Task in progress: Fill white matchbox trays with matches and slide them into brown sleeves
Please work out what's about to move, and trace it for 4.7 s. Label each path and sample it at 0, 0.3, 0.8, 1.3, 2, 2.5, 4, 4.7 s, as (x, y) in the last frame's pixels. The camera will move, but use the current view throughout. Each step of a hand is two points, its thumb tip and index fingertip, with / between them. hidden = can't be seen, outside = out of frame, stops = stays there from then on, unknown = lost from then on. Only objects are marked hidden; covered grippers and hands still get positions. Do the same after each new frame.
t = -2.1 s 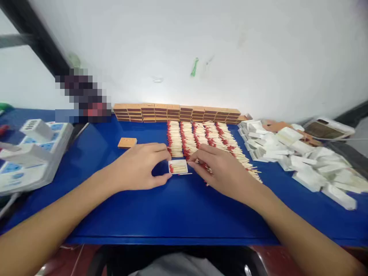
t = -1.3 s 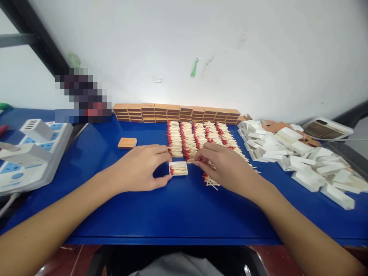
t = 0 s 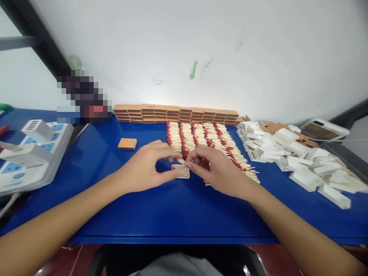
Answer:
white matchbox tray with matches: (181, 172) (181, 172) (181, 172) (181, 172) (181, 172) (181, 176) (179, 183) (179, 182)
small bunch of matches: (182, 161) (180, 157) (179, 154) (175, 153) (168, 144) (169, 146) (167, 143) (168, 147)
left hand: (184, 172)/(183, 159) (187, 161)/(182, 160) (187, 160)/(181, 161) (184, 154)/(176, 157) (178, 147)/(170, 148) (178, 149)/(171, 149) (175, 144)/(167, 147) (176, 147)/(169, 149)
right hand: (187, 163)/(189, 167) (183, 160)/(185, 165) (182, 159)/(184, 162) (187, 159)/(189, 163) (188, 170)/(186, 172) (186, 166)/(181, 166) (189, 160)/(176, 162) (182, 177)/(182, 178)

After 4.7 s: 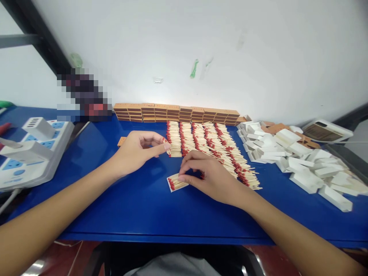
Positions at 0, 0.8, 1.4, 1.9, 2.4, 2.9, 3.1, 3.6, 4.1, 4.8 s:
white matchbox tray with matches: (177, 182) (180, 169) (180, 169) (180, 169) (180, 169) (180, 169) (180, 169) (180, 169) (179, 167) (181, 170)
small bunch of matches: (167, 146) (176, 156) (174, 155) (176, 158) (172, 155) (178, 159) (180, 166) hidden hidden hidden
left hand: (175, 147)/(168, 148) (185, 163)/(178, 164) (182, 158)/(174, 158) (183, 164)/(175, 163) (180, 156)/(173, 156) (183, 161)/(175, 161) (178, 151)/(170, 152) (183, 164)/(181, 146) (180, 178)/(179, 163) (180, 178)/(177, 168)
right hand: (181, 176)/(180, 178) (179, 163)/(181, 170) (184, 161)/(181, 163) (183, 165)/(183, 170) (186, 164)/(182, 166) (183, 165)/(183, 169) (188, 166)/(186, 169) (181, 165)/(182, 170) (179, 168)/(180, 169) (181, 171)/(182, 174)

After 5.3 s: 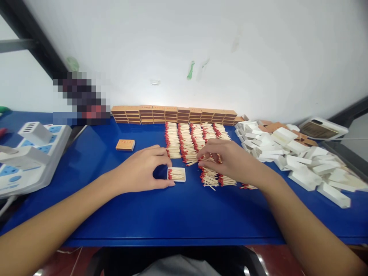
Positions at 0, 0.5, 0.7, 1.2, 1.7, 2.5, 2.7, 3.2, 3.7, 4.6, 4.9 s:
small bunch of matches: hidden hidden hidden (189, 164) (189, 160) (178, 154) (178, 153) (174, 154) (171, 154) (167, 150) (169, 156)
left hand: (175, 184)/(171, 171) (176, 185)/(172, 173) (177, 185)/(172, 173) (176, 185)/(173, 172) (182, 181)/(179, 161) (185, 159)/(179, 163) (182, 154)/(178, 161) (179, 153)/(175, 160) (177, 153)/(173, 158) (175, 150)/(169, 154) (180, 160)/(171, 161)
right hand: (200, 163)/(198, 161) (192, 163)/(193, 166) (189, 164)/(193, 166) (189, 163)/(194, 165) (191, 156)/(194, 161) (176, 157)/(181, 169) (175, 156)/(176, 164) (178, 163)/(178, 167) (181, 163)/(179, 163) (185, 177)/(183, 179) (180, 168)/(178, 168)

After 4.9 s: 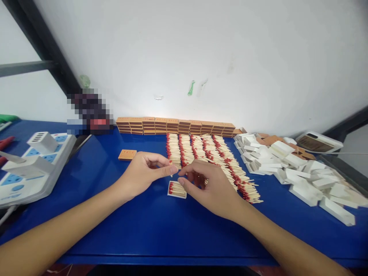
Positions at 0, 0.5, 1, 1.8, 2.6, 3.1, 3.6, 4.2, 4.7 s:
left hand: (183, 173)/(174, 172) (185, 179)/(179, 180) (185, 175)/(181, 182) (180, 168)/(173, 173) (183, 173)/(178, 175) (178, 166)/(174, 169) (184, 177)/(172, 176) (183, 173)/(171, 174) (184, 176)/(179, 178)
right hand: (182, 180)/(180, 180) (178, 183)/(179, 187) (172, 186)/(179, 187) (182, 184)/(182, 187) (180, 183)/(179, 185) (183, 185)/(184, 190) (180, 184)/(180, 185) (178, 183)/(178, 184) (175, 180)/(176, 185)

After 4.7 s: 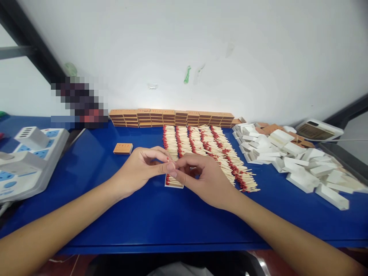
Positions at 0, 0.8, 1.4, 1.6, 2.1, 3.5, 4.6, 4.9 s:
small bunch of matches: hidden (189, 166) (182, 162) (175, 160) (176, 162) (168, 148) (169, 158) (172, 163)
left hand: (178, 167)/(174, 169) (174, 193)/(174, 176) (178, 187)/(176, 170) (183, 168)/(179, 170) (179, 160)/(177, 163) (168, 149)/(165, 157) (175, 154)/(172, 161) (180, 159)/(175, 168)
right hand: (170, 172)/(171, 176) (195, 166)/(197, 169) (188, 165)/(192, 170) (178, 163)/(183, 170) (171, 167)/(177, 171) (180, 185)/(185, 190) (172, 165)/(172, 165) (174, 159)/(178, 162)

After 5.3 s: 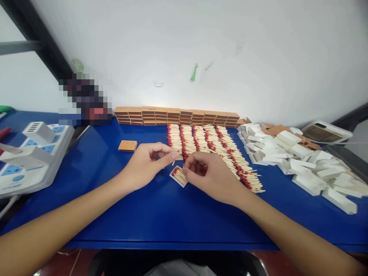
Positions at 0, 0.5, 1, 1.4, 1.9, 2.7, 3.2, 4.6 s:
small bunch of matches: (175, 159) (179, 163) (180, 175) hidden hidden hidden hidden hidden
small bunch of matches: hidden hidden hidden hidden (191, 163) (189, 165) (184, 169) hidden
left hand: (184, 154)/(177, 161) (185, 159)/(184, 163) (169, 161)/(177, 144) (175, 184)/(188, 163) (178, 184)/(185, 162) (178, 183)/(173, 172) stops
right hand: (182, 173)/(185, 176) (176, 170)/(176, 172) (187, 176)/(188, 176) (200, 160)/(201, 163) (196, 163)/(195, 166) (193, 164)/(194, 168) (193, 168)/(193, 172) (196, 160)/(195, 165)

